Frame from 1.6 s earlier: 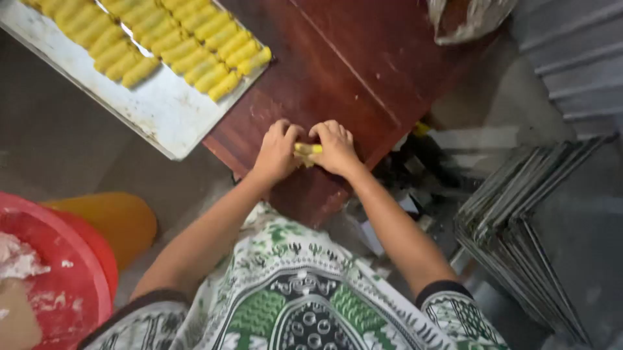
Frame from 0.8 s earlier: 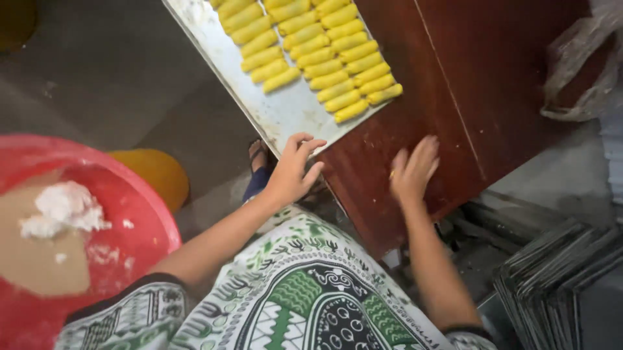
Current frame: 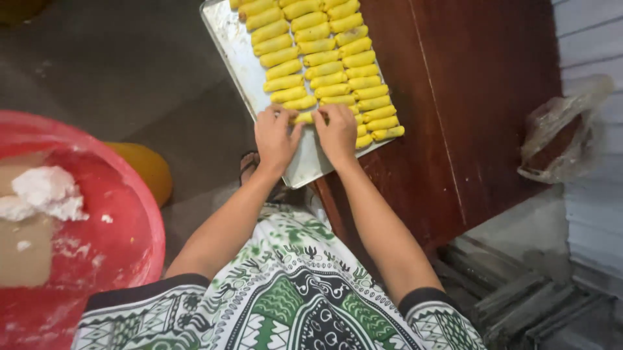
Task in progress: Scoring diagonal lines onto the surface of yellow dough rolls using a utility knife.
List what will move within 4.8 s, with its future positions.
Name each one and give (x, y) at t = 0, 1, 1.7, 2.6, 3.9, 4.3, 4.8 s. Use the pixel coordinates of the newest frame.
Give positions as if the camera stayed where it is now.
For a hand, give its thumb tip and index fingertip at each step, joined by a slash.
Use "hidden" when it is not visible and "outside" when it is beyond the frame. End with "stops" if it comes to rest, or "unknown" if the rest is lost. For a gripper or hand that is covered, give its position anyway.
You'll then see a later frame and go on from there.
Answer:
yellow dough roll: (304, 119) (270, 162) stops
metal baking tray of dough rolls: (304, 73) (290, 87) (255, 18) outside (292, 53) stops
left hand: (301, 126)/(293, 114) (195, 95)/(199, 77) (233, 150)/(238, 139) (90, 75)/(63, 52) outside unknown
right hand: (315, 114)/(322, 111) (334, 213)/(333, 201) (314, 193)/(309, 180) (102, 3)/outside unknown

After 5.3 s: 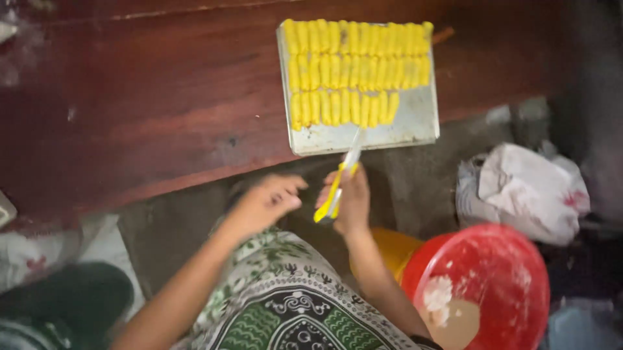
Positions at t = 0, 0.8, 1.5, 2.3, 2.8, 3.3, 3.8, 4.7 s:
yellow utility knife: (340, 183) (321, 30) (314, 48) (312, 58) (320, 45) (318, 46) (326, 37) (351, 40)
left hand: (297, 204)/(301, 188) (289, 54)/(281, 31) (293, 54)/(287, 41) (289, 65)/(284, 59) (305, 54)/(299, 41) (302, 62)/(293, 48) (316, 65)/(310, 53) (324, 64)/(320, 49)
right hand: (342, 172)/(339, 164) (332, 61)/(322, 14) (334, 81)/(315, 39) (336, 95)/(312, 55) (341, 82)/(323, 42) (336, 87)/(319, 43) (344, 75)/(330, 32) (363, 80)/(352, 37)

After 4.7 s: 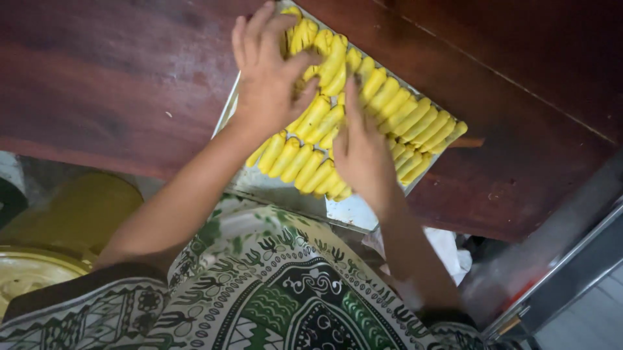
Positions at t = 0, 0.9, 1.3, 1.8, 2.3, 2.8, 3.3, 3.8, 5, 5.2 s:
yellow utility knife: (350, 80) (334, 91) (350, 69) (341, 104) (367, 75) (350, 96) (373, 87) (361, 79) (361, 92) (359, 98)
left hand: (307, 82)/(310, 63) (309, 85)/(308, 67) (321, 91)/(325, 73) (320, 93)/(320, 80) (329, 95)/(334, 76) (332, 93)/(334, 79) (328, 93)/(335, 76) (335, 97)/(338, 82) stops
right hand: (339, 133)/(352, 79) (329, 147)/(339, 94) (342, 125)/(354, 72) (337, 149)/(345, 98) (353, 121)/(371, 69) (342, 147)/(356, 98) (359, 138)/(374, 87) (348, 131)/(365, 81) (348, 143)/(368, 93) (346, 147)/(362, 100)

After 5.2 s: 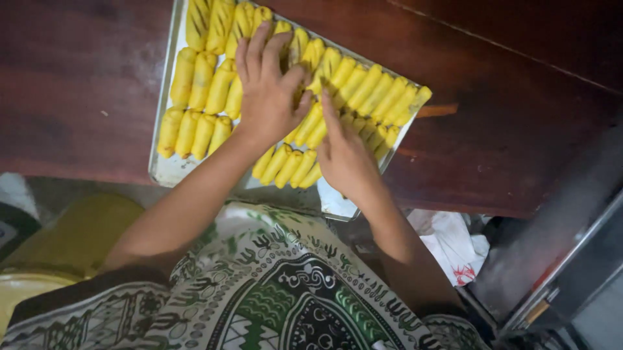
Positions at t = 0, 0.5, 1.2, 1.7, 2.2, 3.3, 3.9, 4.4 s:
yellow utility knife: (325, 91) (327, 74) (322, 100) (333, 105) (334, 100) (346, 106) (344, 95) (342, 119)
left hand: (303, 94)/(301, 80) (306, 96)/(308, 76) (305, 93)/(303, 76) (314, 96)/(316, 73) (313, 96)/(311, 85) (323, 98)/(321, 80) (321, 99)/(328, 79) (323, 98)/(321, 85)
right hand: (323, 144)/(328, 92) (327, 124)/(333, 72) (321, 152)/(330, 102) (332, 143)/(339, 94) (328, 142)/(336, 90) (339, 148)/(348, 97) (339, 129)/(353, 76) (336, 152)/(347, 102)

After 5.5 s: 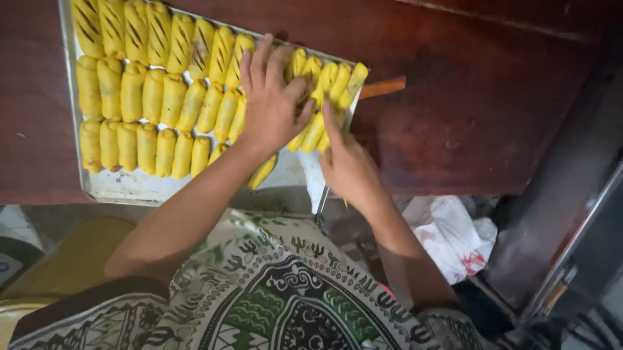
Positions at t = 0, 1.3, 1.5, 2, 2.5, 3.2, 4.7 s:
yellow utility knife: (328, 117) (344, 143) (339, 150) (355, 144) (351, 145) (357, 152) (344, 157)
left hand: (311, 102)/(306, 84) (317, 105)/(316, 83) (317, 104)/(315, 85) (332, 106)/(332, 88) (328, 108)/(329, 88) (352, 74)/(357, 67) (313, 151)/(318, 135)
right hand: (329, 151)/(332, 101) (339, 155)/(341, 104) (338, 164)/(342, 113) (351, 151)/(358, 101) (346, 155)/(354, 106) (353, 161)/(364, 114) (339, 169)/(345, 132)

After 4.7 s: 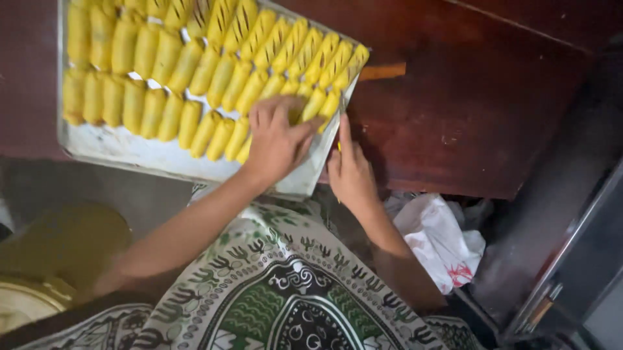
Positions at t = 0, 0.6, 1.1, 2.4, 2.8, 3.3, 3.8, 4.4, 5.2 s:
yellow utility knife: (341, 145) (335, 128) (331, 125) (321, 118) (324, 107) (310, 115) (321, 131) (313, 114) (316, 130)
left hand: (312, 135)/(321, 119) (312, 131)/(315, 113) (311, 130)/(305, 120) (302, 126)/(299, 113) (301, 125)/(301, 111) (298, 124)/(297, 111) (292, 120)/(289, 108) (296, 126)/(294, 109) (292, 122)/(290, 109)
right hand: (334, 157)/(346, 120) (330, 165)/(337, 126) (324, 160)/(332, 121) (317, 159)/(323, 116) (321, 147)/(327, 101) (311, 159)/(318, 115) (320, 174)/(321, 127) (312, 157)/(319, 111) (315, 172)/(320, 127)

